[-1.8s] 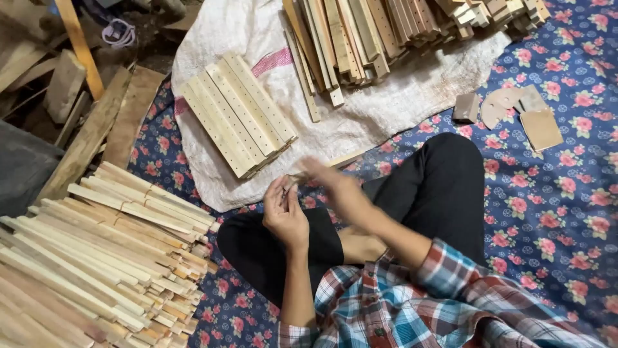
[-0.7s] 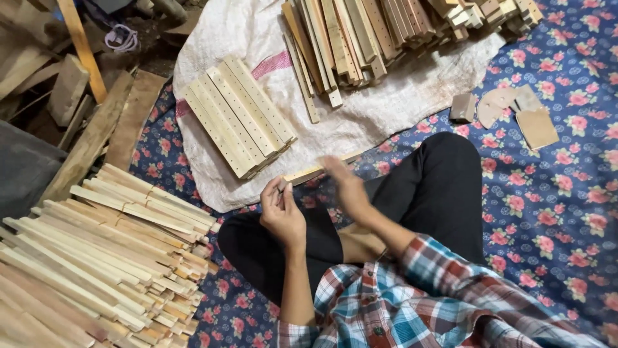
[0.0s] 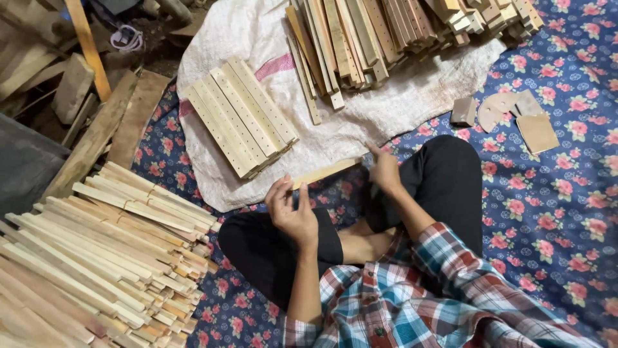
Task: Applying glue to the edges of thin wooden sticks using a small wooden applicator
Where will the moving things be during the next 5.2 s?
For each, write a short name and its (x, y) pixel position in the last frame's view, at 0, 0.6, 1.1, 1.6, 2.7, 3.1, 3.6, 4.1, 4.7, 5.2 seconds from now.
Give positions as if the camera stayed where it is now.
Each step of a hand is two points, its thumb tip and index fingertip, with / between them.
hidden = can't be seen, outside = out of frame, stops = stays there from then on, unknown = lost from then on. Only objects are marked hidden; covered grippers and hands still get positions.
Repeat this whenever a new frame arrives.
half-round brown sandpaper piece: (368, 155) (339, 165) (345, 160) (325, 167) (330, 165) (303, 181) (310, 172) (309, 170) (294, 182) (316, 171)
left hand: (305, 180)/(293, 180) (308, 192)/(289, 184) (305, 191)/(288, 183) (308, 190)/(290, 182) (297, 189)/(286, 184) (288, 189)/(284, 186) (279, 191)/(278, 185) (279, 191)/(282, 190) stops
right hand: (375, 167)/(365, 143) (346, 187)/(332, 160) (357, 179)/(346, 157) (336, 190)/(315, 166) (340, 184)/(322, 161) (329, 199)/(303, 175) (326, 196)/(307, 171) (331, 192)/(311, 164) (311, 193)/(296, 178) (328, 183)/(314, 170)

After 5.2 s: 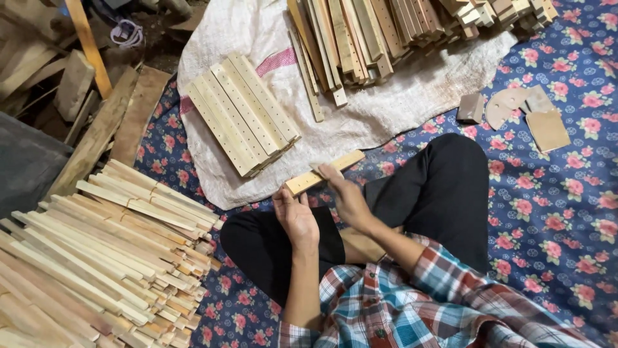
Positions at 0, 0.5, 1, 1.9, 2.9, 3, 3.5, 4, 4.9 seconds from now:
pale wooden slat with drilled holes: (324, 171) (324, 173) (329, 171) (323, 175) (326, 175) (326, 173) (325, 174) (328, 174) (312, 191)
half-round brown sandpaper piece: (318, 170) (329, 169) (292, 187) (364, 140) (345, 160) (347, 158) (357, 152) (359, 157) (356, 174)
left hand: (284, 192)/(286, 193) (282, 192)/(284, 193) (286, 189)/(289, 191) (293, 190)/(280, 182) (296, 188)/(285, 179) (296, 188)/(286, 179) (298, 191)/(287, 182) (300, 189)/(290, 181) (295, 210)/(288, 196)
right hand: (330, 182)/(316, 169) (339, 181)/(322, 166) (307, 199)/(295, 200) (367, 156)/(362, 144) (352, 183)/(338, 154) (349, 179)/(341, 156) (361, 162)/(352, 151) (361, 167)/(353, 154) (369, 171)/(363, 172)

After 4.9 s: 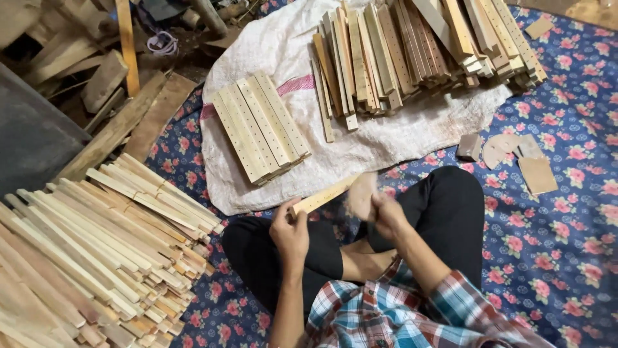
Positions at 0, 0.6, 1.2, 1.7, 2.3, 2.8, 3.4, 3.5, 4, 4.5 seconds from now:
pale wooden slat with drilled holes: (326, 194) (321, 138) (279, 105) (275, 105) (277, 121) stops
yellowish wooden slat with drilled holes: hidden hidden hidden hidden hidden (353, 61) (367, 125) (367, 158) (331, 196) (316, 174)
half-round brown sandpaper piece: (362, 195) (320, 164) (289, 125) (283, 129) (350, 95) (365, 88) (361, 167) (357, 194) (354, 195) (338, 176)
left hand: (304, 214)/(300, 200) (315, 197)/(301, 187) (300, 147)/(288, 146) (300, 153)/(295, 160) (339, 115)/(343, 114) (359, 96)/(356, 95) (347, 174)/(355, 180) (344, 197)/(356, 208) (341, 205)/(329, 194) (319, 176)/(315, 170)
right hand: (375, 194)/(368, 195) (329, 158)/(324, 159) (294, 119)/(290, 122) (287, 121)/(284, 124) (359, 96)/(354, 101) (373, 86)/(368, 97) (372, 174)/(371, 190) (366, 198)/(365, 213) (366, 197)/(368, 214) (350, 174)/(341, 175)

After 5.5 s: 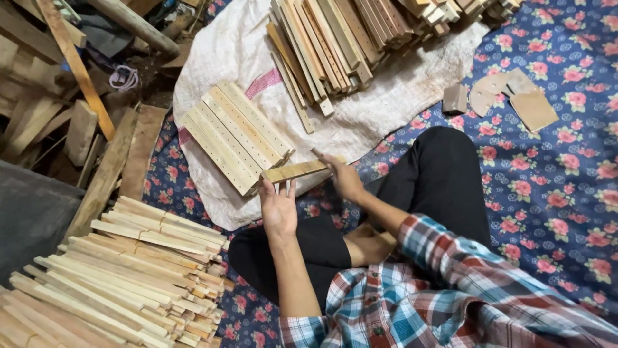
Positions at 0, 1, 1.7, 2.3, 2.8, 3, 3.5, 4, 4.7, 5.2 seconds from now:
half-round brown sandpaper piece: (321, 157) (313, 164) (263, 170) (311, 158) (333, 160) (305, 170) (303, 170) (327, 160) (278, 182) (264, 178)
left hand: (263, 181)/(260, 169) (256, 181)/(260, 172) (263, 183)/(265, 176) (263, 183)/(258, 176) (259, 187)/(254, 179) (258, 189)/(255, 179) (256, 196)/(252, 185) (256, 198)/(252, 186) (257, 199)/(255, 187) (266, 196)/(264, 188)
right hand: (327, 166)/(321, 158) (312, 180)/(303, 164) (277, 177)/(261, 170) (319, 166)/(307, 159) (335, 163)/(326, 158) (307, 178)/(299, 169) (311, 180)/(304, 170) (333, 165)/(320, 158) (288, 191)/(279, 186) (281, 191)/(274, 191)

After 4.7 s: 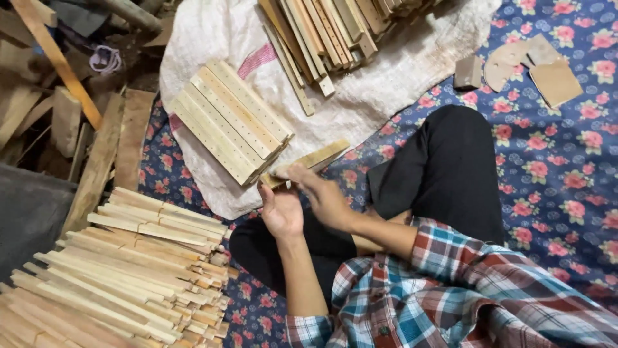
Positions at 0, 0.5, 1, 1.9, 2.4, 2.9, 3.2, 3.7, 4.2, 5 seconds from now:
yellowish wooden slat with drilled holes: (307, 161) (309, 158) (310, 160) (311, 161) (312, 161) (314, 162) (313, 163) (310, 158) (315, 155) (323, 155)
half-round brown sandpaper piece: (285, 172) (270, 168) (308, 154) (327, 142) (349, 128) (338, 132) (310, 156) (333, 143) (324, 133) (326, 136)
left hand: (264, 186)/(261, 173) (273, 183)/(271, 175) (275, 179)/(272, 173) (273, 181)/(272, 173) (275, 184)/(272, 177) (276, 183)/(275, 176) (274, 182)/(274, 177) (278, 176)/(272, 173) (287, 172)/(280, 163) (291, 170)/(284, 163)
right hand: (296, 182)/(286, 177) (288, 182)/(281, 181) (313, 164)/(301, 160) (335, 155)/(328, 152) (355, 138)/(352, 134) (344, 143)/(340, 141) (317, 164)/(304, 156) (335, 148)/(323, 139) (333, 142)/(328, 142) (336, 147)/(333, 145)

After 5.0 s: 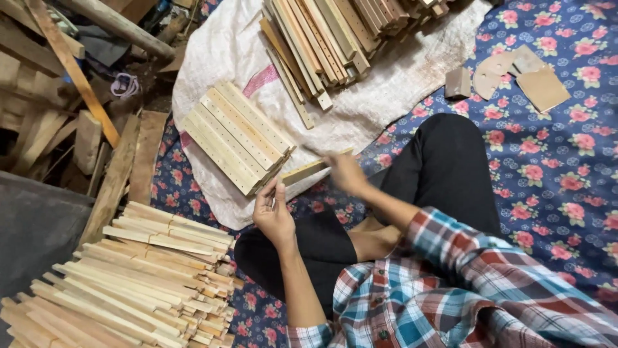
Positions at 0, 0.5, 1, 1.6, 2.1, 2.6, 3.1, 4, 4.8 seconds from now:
yellowish wooden slat with drilled holes: (312, 168) (309, 168) (310, 179) (311, 189) (310, 189) (311, 191) (317, 188) (320, 192) (318, 197)
half-round brown sandpaper piece: (315, 152) (302, 162) (338, 137) (335, 162) (336, 158) (332, 173) (300, 189) (327, 182) (336, 162)
left hand: (282, 185)/(275, 178) (274, 188)/(267, 183) (288, 192)/(273, 188) (294, 211)/(273, 207) (290, 215)/(270, 213) (297, 214)/(278, 212) (301, 216)/(282, 212) (305, 223)/(285, 218) (301, 230)/(283, 226)
right hand: (325, 161)/(322, 159) (308, 167)/(298, 167) (345, 144)/(343, 145) (338, 166)/(330, 168) (338, 166)/(334, 167) (333, 177)/(331, 178) (313, 197)/(303, 192) (322, 195)/(322, 191) (343, 169)/(339, 164)

